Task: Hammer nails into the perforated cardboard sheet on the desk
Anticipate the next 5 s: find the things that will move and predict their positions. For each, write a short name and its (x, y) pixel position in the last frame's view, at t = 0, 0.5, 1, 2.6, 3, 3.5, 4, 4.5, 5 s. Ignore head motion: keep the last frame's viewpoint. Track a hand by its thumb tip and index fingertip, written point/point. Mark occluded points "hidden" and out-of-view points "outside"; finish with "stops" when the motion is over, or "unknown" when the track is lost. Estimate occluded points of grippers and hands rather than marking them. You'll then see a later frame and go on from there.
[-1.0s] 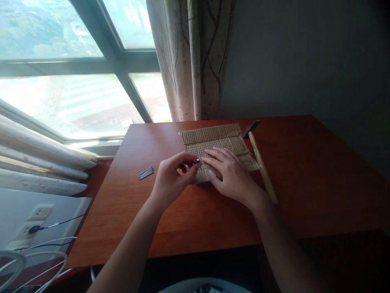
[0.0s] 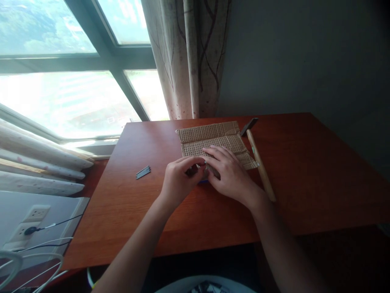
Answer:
wooden-handled hammer: (256, 154) (256, 154) (256, 154) (243, 159) (244, 160) (243, 161) (246, 160) (244, 161) (242, 162)
right hand: (210, 170)/(199, 159) (209, 169)/(199, 159) (209, 169)/(199, 158) (253, 170)/(247, 165) stops

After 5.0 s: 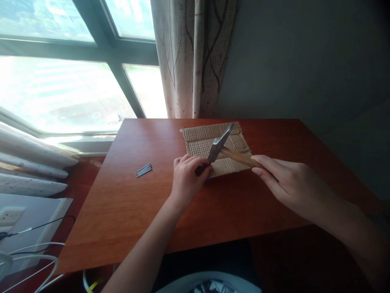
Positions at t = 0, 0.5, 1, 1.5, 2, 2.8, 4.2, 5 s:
wooden-handled hammer: (247, 160) (251, 159) (247, 164) (248, 165) (248, 168) (243, 168) (272, 169) (269, 163)
left hand: (208, 167)/(208, 166) (208, 167)/(209, 166) (207, 167)/(208, 164) (208, 168)/(208, 158) (202, 166)/(205, 158) (196, 160)/(190, 155) (192, 158)/(186, 151) (190, 154)/(186, 148)
right hand: (256, 170)/(249, 164) (258, 171)/(252, 163) (256, 173)/(249, 167) (254, 175)/(247, 169) (254, 176)/(247, 171) (252, 177)/(244, 171) (252, 162)/(262, 166) (251, 159)/(260, 162)

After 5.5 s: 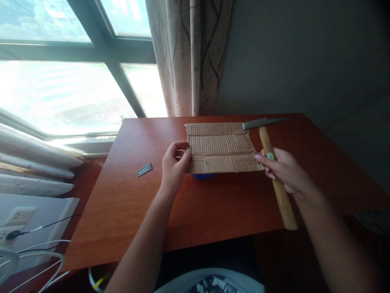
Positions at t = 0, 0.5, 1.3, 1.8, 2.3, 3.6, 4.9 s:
wooden-handled hammer: (272, 161) (274, 166) (311, 144) (311, 138) (280, 152) (283, 153) (318, 148)
steel nail: (206, 161) (208, 169) stops
left hand: (190, 152)/(188, 147) (192, 159)/(191, 151) (193, 161)/(192, 151) (193, 161)/(190, 150) (192, 162)/(190, 151) (194, 161)/(191, 149) (147, 173)/(146, 173)
right hand: (252, 156)/(262, 159) (255, 161)/(264, 164) (292, 138)/(293, 151) (291, 129)/(289, 145) (262, 143)/(261, 153) (265, 139)/(265, 149) (300, 136)/(297, 159)

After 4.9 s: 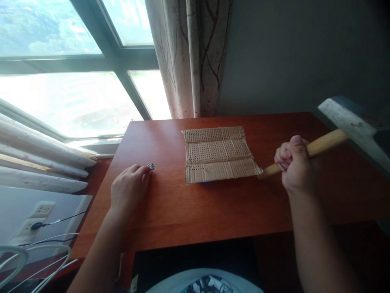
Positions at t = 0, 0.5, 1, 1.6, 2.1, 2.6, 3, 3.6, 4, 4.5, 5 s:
wooden-handled hammer: (314, 148) (308, 147) (313, 147) (314, 147) (315, 147) (314, 148) (313, 148) (315, 148) (313, 148) (304, 146) (255, 165)
steel nail: hidden (147, 163) (149, 166) (151, 167) (154, 173) (195, 163) (199, 163) (201, 164) (201, 164) (204, 164) (201, 166)
left hand: (148, 172)/(148, 173) (148, 172)/(149, 170) (148, 173)/(149, 171) (149, 172)/(150, 170) (155, 175)/(156, 175) (195, 168)/(196, 167) (198, 166)/(200, 166) (199, 167)/(200, 167) (200, 167)/(201, 166) (202, 168)/(204, 168) (203, 169)/(203, 169)
right hand: (295, 136)/(294, 159) (289, 136)/(290, 160) (291, 136)/(293, 160) (289, 136)/(294, 160) (290, 137)/(295, 160) (290, 137)/(295, 160) (289, 137)/(295, 160) (291, 137)/(295, 161) (289, 137)/(295, 160) (282, 137)/(285, 158) (243, 167)/(254, 178)

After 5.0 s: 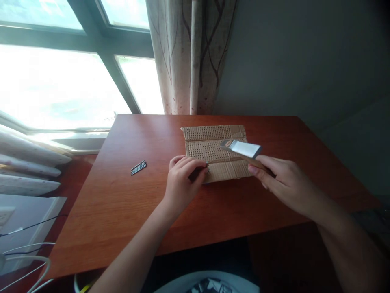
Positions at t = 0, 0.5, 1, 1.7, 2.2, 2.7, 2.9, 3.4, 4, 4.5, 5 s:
wooden-handled hammer: (261, 166) (253, 160) (245, 164) (248, 164) (252, 163) (240, 169) (243, 170) (255, 165) (311, 144) stops
left hand: (204, 169)/(205, 169) (205, 168)/(206, 169) (204, 169)/(205, 170) (202, 174)/(203, 165) (202, 173)/(204, 165) (203, 174)/(204, 165) (203, 174)/(203, 165) (202, 173)/(204, 166) (201, 173)/(203, 166) (176, 160)/(174, 149) (141, 169)/(140, 169)
right hand: (250, 168)/(259, 179) (244, 166)/(249, 173) (240, 171)/(243, 174) (243, 167)/(244, 171) (243, 168)/(244, 170) (240, 175)/(239, 175) (238, 175)/(237, 175) (248, 171)/(248, 173) (295, 127)/(291, 145) (291, 133)/(291, 152) (291, 134)/(292, 154)

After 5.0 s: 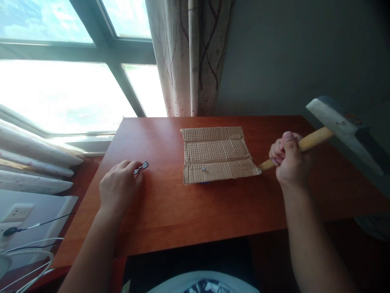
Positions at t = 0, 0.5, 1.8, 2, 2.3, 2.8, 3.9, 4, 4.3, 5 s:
wooden-handled hammer: (305, 143) (301, 145) (325, 152) (327, 153) (321, 152) (322, 152) (322, 153) (321, 152) (321, 153) (254, 171)
steel nail: hidden (142, 167) (196, 164) (199, 165) stops
left hand: (142, 168)/(142, 169) (142, 170)/(142, 170) (194, 167)/(196, 166) (197, 166)/(199, 166) (197, 166)/(199, 166) (197, 166)/(199, 166) (198, 167)/(199, 167) (198, 167)/(199, 166) (199, 168)/(199, 168) (200, 170)/(200, 170)
right hand: (285, 133)/(287, 154) (281, 134)/(284, 154) (301, 139)/(297, 158) (301, 140)/(298, 158) (297, 139)/(295, 159) (296, 140)/(296, 158) (295, 141)/(296, 159) (295, 141)/(295, 159) (296, 139)/(294, 158) (244, 175)/(254, 184)

